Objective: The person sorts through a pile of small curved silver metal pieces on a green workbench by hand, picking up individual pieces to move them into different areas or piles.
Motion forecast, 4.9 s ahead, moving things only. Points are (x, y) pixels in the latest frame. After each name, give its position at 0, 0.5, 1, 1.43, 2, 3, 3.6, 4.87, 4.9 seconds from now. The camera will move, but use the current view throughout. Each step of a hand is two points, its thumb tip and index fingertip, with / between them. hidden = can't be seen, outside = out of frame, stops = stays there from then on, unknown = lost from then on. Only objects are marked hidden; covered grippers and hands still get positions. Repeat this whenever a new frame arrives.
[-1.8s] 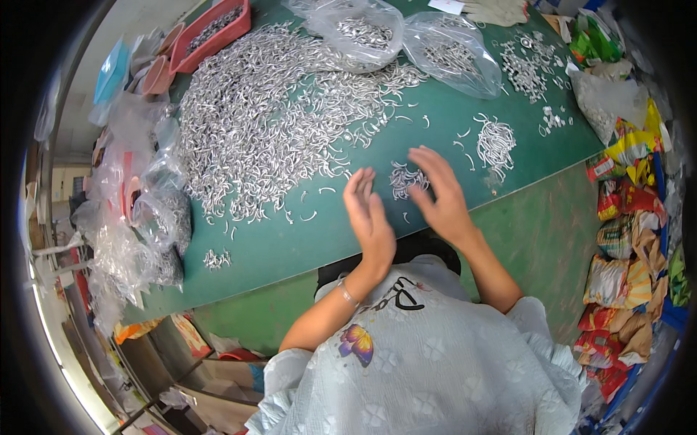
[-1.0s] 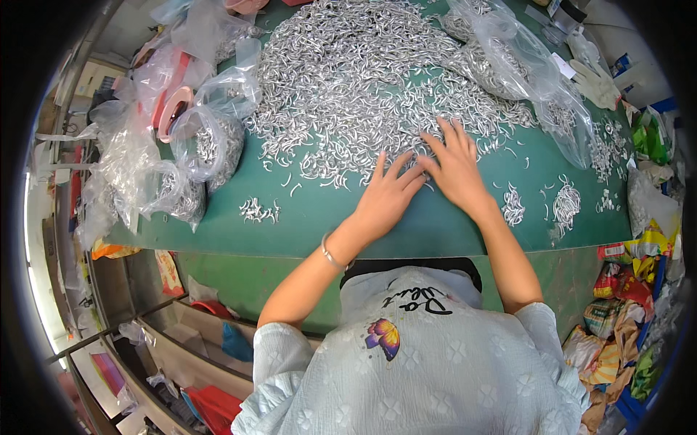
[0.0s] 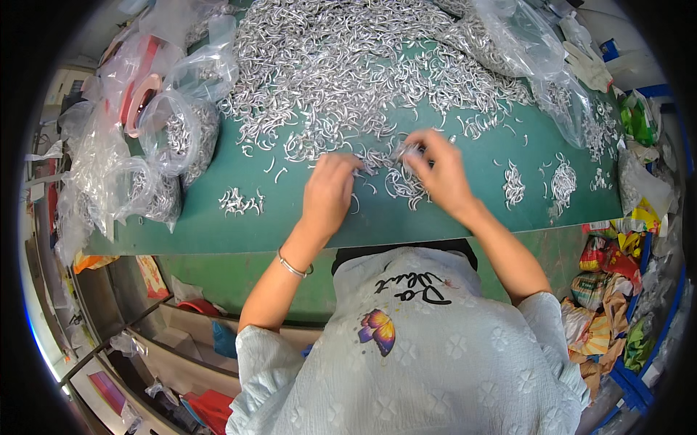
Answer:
left hand: (348, 171)/(358, 162) (375, 186)/(381, 161) (319, 118)/(313, 100) (375, 184)/(376, 166) (346, 204)/(329, 152) (296, 132)/(286, 107) (378, 189)/(378, 180) (383, 222)/(389, 207) (383, 222)/(387, 208)
right hand: (408, 155)/(408, 142) (408, 191)/(406, 158) (471, 111)/(474, 90) (420, 163)/(419, 139) (457, 123)/(454, 97) (442, 151)/(447, 142) (425, 181)/(428, 177) (414, 148)/(414, 142) (418, 148)/(418, 143)

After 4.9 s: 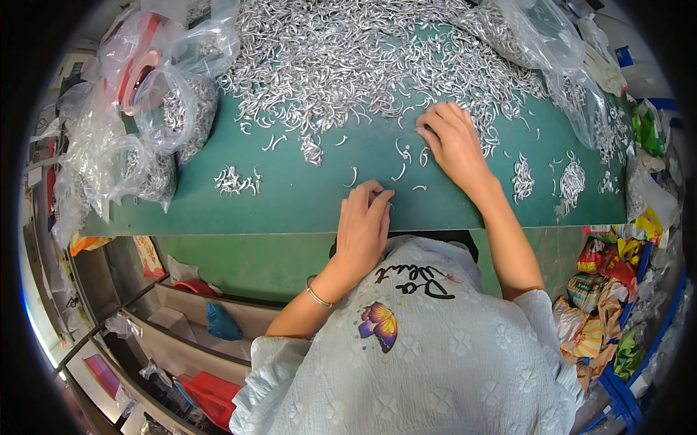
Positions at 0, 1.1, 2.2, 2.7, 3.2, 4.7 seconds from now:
left hand: (384, 209)/(390, 194) (396, 220)/(406, 201) (389, 213)/(388, 202) (385, 213)/(383, 203) (386, 213)/(383, 205) (428, 217)/(437, 203)
right hand: (425, 133)/(425, 128) (439, 162)/(433, 149) (438, 175)/(441, 168) (448, 157)/(453, 144) (453, 143)/(461, 137) (467, 132)/(467, 119)

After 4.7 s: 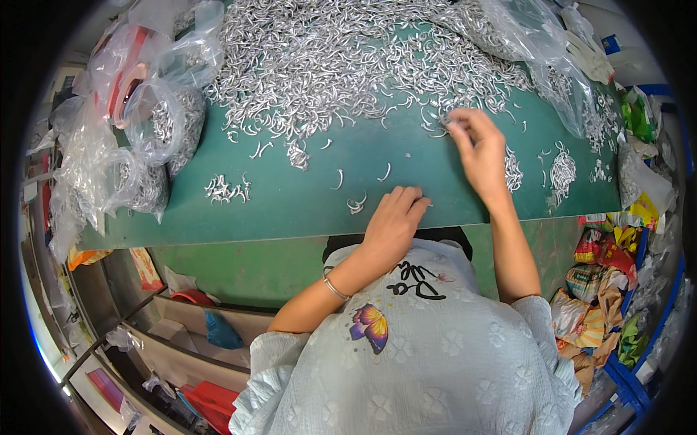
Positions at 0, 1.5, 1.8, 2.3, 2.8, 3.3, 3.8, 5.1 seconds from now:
right hand: (453, 128)/(452, 116) (433, 182)/(434, 174) (432, 120)/(434, 115) (451, 164)/(457, 144) (431, 103)/(427, 86) (443, 156)/(447, 155) (441, 168)/(450, 159) (444, 148)/(450, 142)

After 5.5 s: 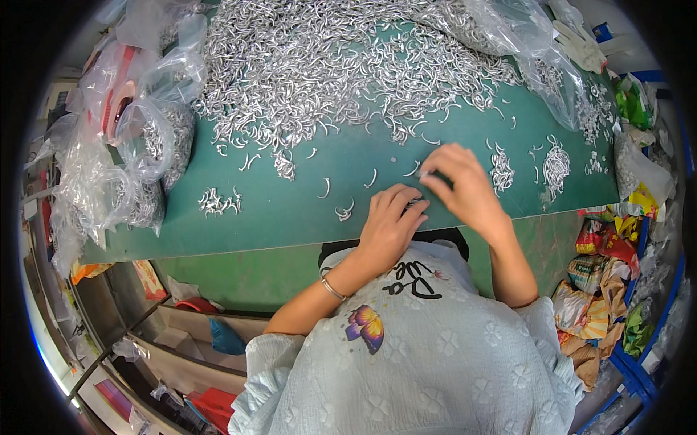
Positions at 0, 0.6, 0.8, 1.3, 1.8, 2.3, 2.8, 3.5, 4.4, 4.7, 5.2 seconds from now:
small clump of silver metal pieces: (284, 166) (284, 166) (284, 166) (284, 166) (284, 166) (284, 166) (284, 166) (284, 166) (284, 166) (317, 165) (318, 163)
left hand: (421, 217)/(425, 206) (405, 193)/(415, 177) (400, 192)/(409, 181) (377, 186)/(383, 171) (347, 183)/(351, 171) (335, 201)/(339, 190) (329, 199)/(326, 184) (366, 219)/(371, 198) (277, 198)/(272, 191) (279, 197)/(272, 187) (297, 180)/(290, 170)
right hand: (426, 179)/(430, 172) (427, 142)/(432, 141) (424, 161)/(429, 160) (413, 182)/(416, 180) (395, 141)/(400, 140) (366, 199)/(369, 195) (383, 175)/(381, 168) (326, 156)/(322, 145) (305, 159)/(312, 150) (347, 160)/(351, 154) (334, 167)/(333, 158)

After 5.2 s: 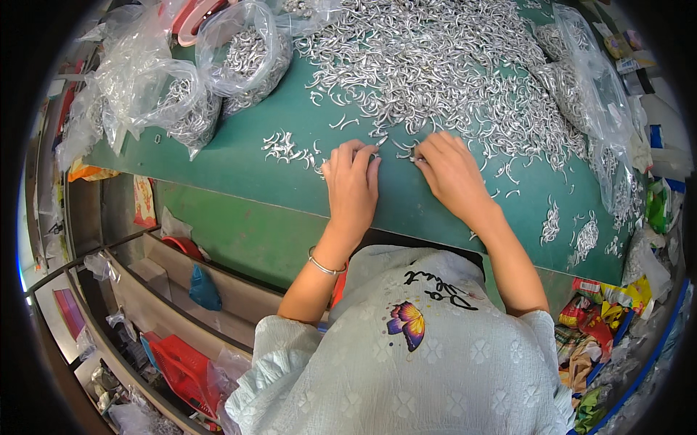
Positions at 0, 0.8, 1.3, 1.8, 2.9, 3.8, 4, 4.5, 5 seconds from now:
left hand: (378, 162)/(376, 149) (392, 186)/(394, 166) (400, 205)/(403, 190) (397, 193)/(396, 184) (388, 209)/(398, 193) (392, 206)/(401, 192) (390, 206)/(398, 192) (380, 212)/(387, 200) (382, 209)/(388, 198)
right hand: (419, 164)/(424, 156) (423, 174)/(428, 167) (412, 175)/(410, 170) (453, 157)/(461, 154) (444, 158)/(445, 152) (449, 204)/(449, 192) (446, 213)/(449, 202) (382, 163)/(384, 156) (396, 166)/(397, 158)

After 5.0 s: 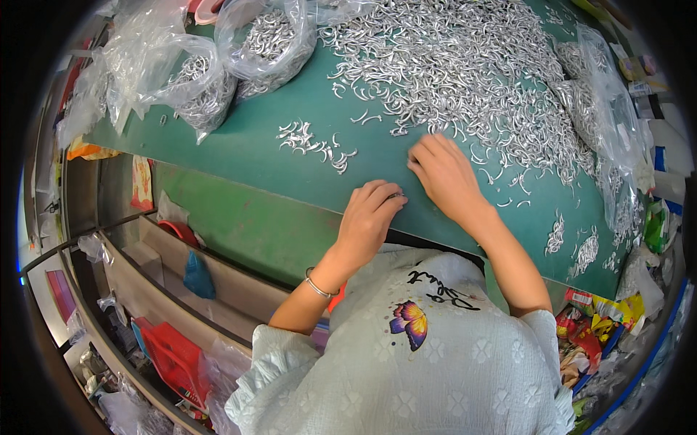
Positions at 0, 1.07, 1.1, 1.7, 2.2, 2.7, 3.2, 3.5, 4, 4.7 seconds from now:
left hand: (396, 209)/(403, 199) (394, 207)/(403, 194) (394, 208)/(403, 194) (393, 209)/(402, 197) (390, 209)/(400, 198) (388, 203)/(396, 194) (382, 193)/(382, 171) (394, 198)/(395, 172) (376, 186)/(376, 169) (381, 182)/(381, 169)
right hand: (413, 167)/(415, 159) (426, 149)/(433, 148) (427, 149)/(434, 149) (472, 222)/(480, 217) (409, 167)/(415, 162) (431, 191)/(433, 182) (405, 177)/(407, 168) (413, 133)/(414, 105) (447, 170)/(445, 146) (452, 169)/(451, 160)

